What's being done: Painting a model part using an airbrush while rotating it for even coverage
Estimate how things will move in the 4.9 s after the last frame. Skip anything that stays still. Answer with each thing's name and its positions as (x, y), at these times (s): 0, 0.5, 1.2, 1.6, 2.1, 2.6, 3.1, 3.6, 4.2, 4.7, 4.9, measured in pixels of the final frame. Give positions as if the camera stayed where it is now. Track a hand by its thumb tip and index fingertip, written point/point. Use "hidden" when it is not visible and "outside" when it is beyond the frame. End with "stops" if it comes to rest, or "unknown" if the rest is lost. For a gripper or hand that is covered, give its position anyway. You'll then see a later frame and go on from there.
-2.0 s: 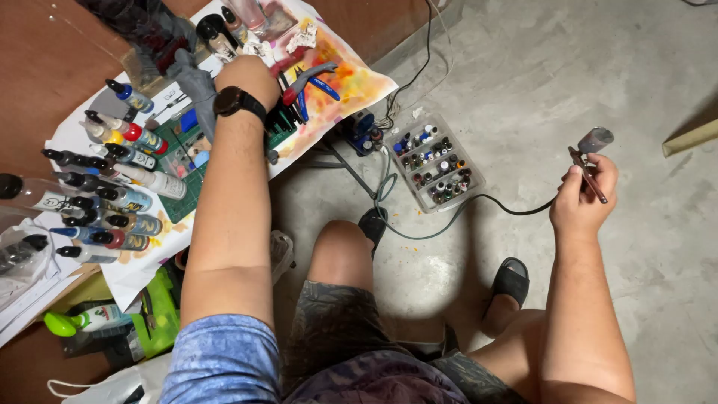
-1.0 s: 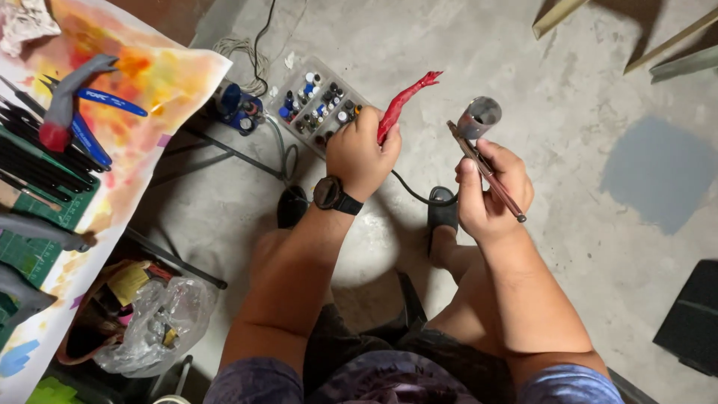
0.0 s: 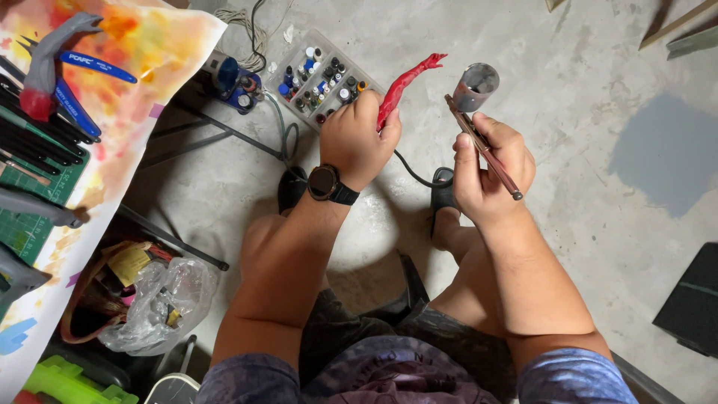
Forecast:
airbrush with gray paint cup: (477, 137) (481, 137) (478, 144) (480, 145) (477, 145) (476, 140) (472, 137) (486, 122) (477, 125) (482, 124) (476, 125)
left hand: (395, 109)/(381, 104) (394, 103)/(388, 97) (357, 90)/(371, 89) (362, 92)/(378, 94) (373, 92)/(380, 95) (387, 113)/(385, 113) (372, 100)/(384, 112) (385, 102)/(391, 101) stops
right hand: (467, 135)/(476, 120) (470, 135)/(479, 121) (469, 147)/(483, 130) (469, 146)/(484, 130) (467, 142)/(476, 128) (466, 138)/(475, 123) (463, 134)/(471, 118) (478, 119)/(483, 104) (469, 121)/(477, 115) (475, 120)/(483, 115) (467, 123)/(477, 116)

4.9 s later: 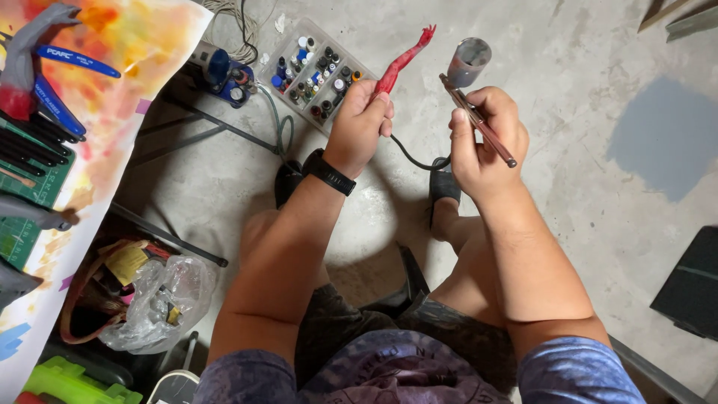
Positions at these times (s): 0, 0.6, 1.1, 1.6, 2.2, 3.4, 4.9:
airbrush with gray paint cup: (472, 111) (473, 111) (477, 109) (476, 108) (476, 108) (483, 103) (491, 99)
left hand: (382, 94)/(387, 87) (380, 96)/(375, 80) stops
right hand: (463, 109)/(473, 101) (464, 111)/(474, 102) (468, 109)/(478, 100) (469, 108)/(478, 99) (469, 109)/(477, 101) (475, 104)/(483, 96) (483, 99)/(495, 90)

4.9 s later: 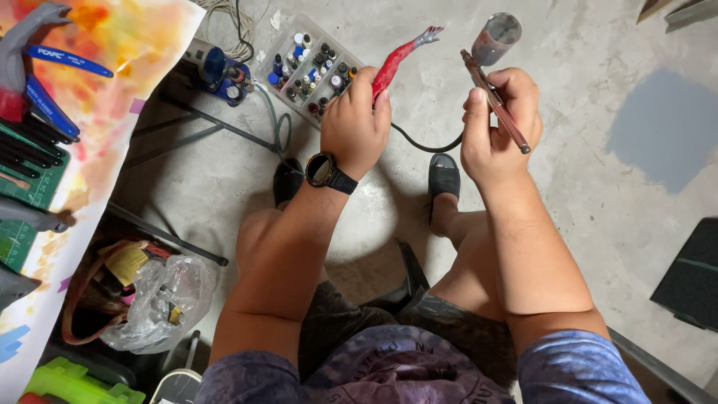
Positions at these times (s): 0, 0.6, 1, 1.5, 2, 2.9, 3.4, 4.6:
airbrush with gray paint cup: (490, 92) (479, 97) (486, 93) (480, 97) (472, 99) (476, 97) (480, 108) (477, 105)
red model figure arm: (395, 59) (396, 61) (397, 61) (390, 60) (394, 59) (395, 62) (397, 70) (403, 74)
left hand: (384, 94)/(377, 74) (386, 94)/(380, 75) (386, 95)/(379, 75) (375, 90)/(372, 81) (371, 87)/(379, 91) (371, 86)/(380, 93) (371, 82)/(391, 89) (374, 85)/(383, 96)
right hand: (481, 92)/(494, 83) (470, 97)/(482, 86) (476, 93)/(487, 84) (471, 98)/(481, 88) (463, 99)/(472, 93) (465, 97)/(475, 88) (470, 108)/(479, 89) (465, 107)/(477, 98)

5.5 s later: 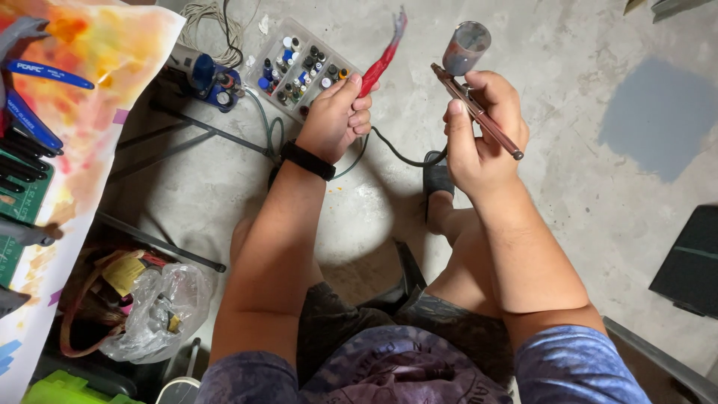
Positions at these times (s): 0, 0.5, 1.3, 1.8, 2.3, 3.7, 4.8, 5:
airbrush with gray paint cup: (470, 102) (472, 103) (470, 100) (475, 97) (473, 95) (483, 105) (462, 113) (460, 114)
red model figure arm: (385, 59) (387, 64) (390, 76) (386, 76) (388, 75) (363, 52) stops
left hand: (357, 74)/(375, 86) (355, 73)/(376, 91) (361, 82)/(377, 98) (362, 81)/(377, 100) (364, 81)/(378, 101) (342, 67)/(341, 51) stops
right hand: (460, 103)/(473, 80) (461, 102)/(472, 84) (459, 101)/(471, 91) (465, 97)/(475, 87) (464, 97)/(472, 85) (472, 103)/(479, 83) (449, 115)/(458, 104) (447, 116)/(457, 106)

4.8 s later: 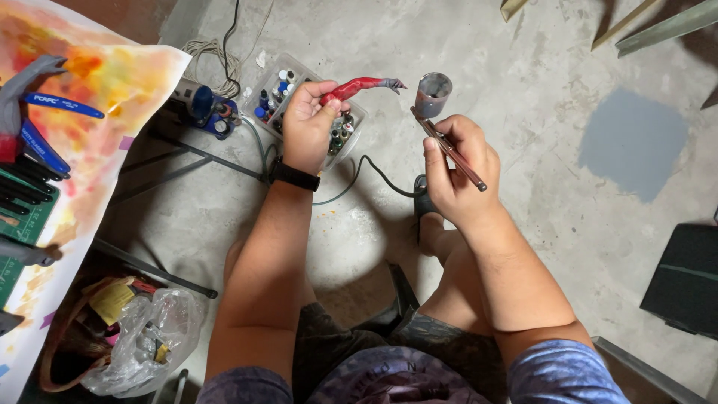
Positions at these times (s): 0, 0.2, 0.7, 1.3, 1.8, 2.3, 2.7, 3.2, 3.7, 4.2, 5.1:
red model figure arm: (359, 84) (358, 84) (358, 87) (357, 86) (358, 88) (358, 88) (356, 87) (356, 88) (356, 91) (357, 92) (362, 100)
left hand: (338, 100)/(334, 85) (338, 99)/(333, 85) (339, 101)/(334, 88) (336, 100)/(331, 87) (338, 100)/(331, 87) (341, 105)/(332, 90) (340, 104)/(332, 89) (339, 106)/(330, 90) (337, 107)/(325, 95) (337, 108)/(325, 97) (354, 116)/(349, 104)

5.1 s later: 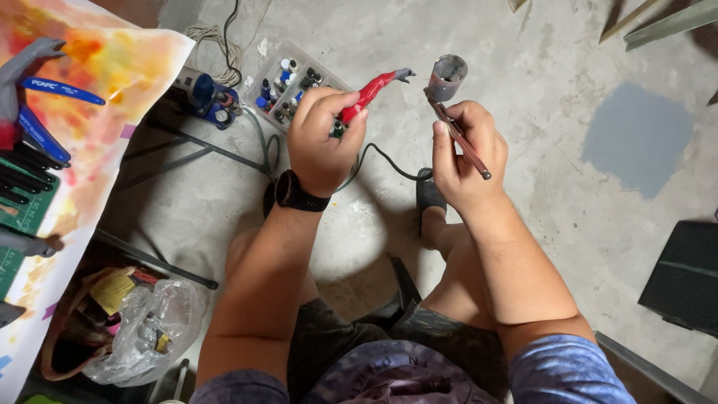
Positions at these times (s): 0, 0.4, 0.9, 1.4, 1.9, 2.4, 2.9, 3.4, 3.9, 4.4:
airbrush with gray paint cup: (453, 125) (448, 126) (432, 132) (424, 134) (428, 131) (446, 130) (459, 130) (461, 132) (452, 140) (460, 129)
red model figure arm: (371, 91) (381, 97) (375, 105) (368, 108) (363, 104) (364, 96) (373, 95) stops
left hand: (362, 106)/(357, 95) (375, 118)/(371, 108) (382, 123)/(369, 112) (375, 121)/(357, 109) (370, 115)/(350, 103) (361, 110)/(350, 97) (360, 113)/(355, 103) stops
right hand: (444, 123)/(451, 117) (438, 126)/(444, 118) (422, 130)/(427, 121) (413, 132)/(418, 123) (419, 130)/(424, 121) (436, 129)/(443, 112) (451, 127)/(458, 119) (453, 131)/(463, 123) (444, 139)/(456, 132) (450, 128)/(461, 119)

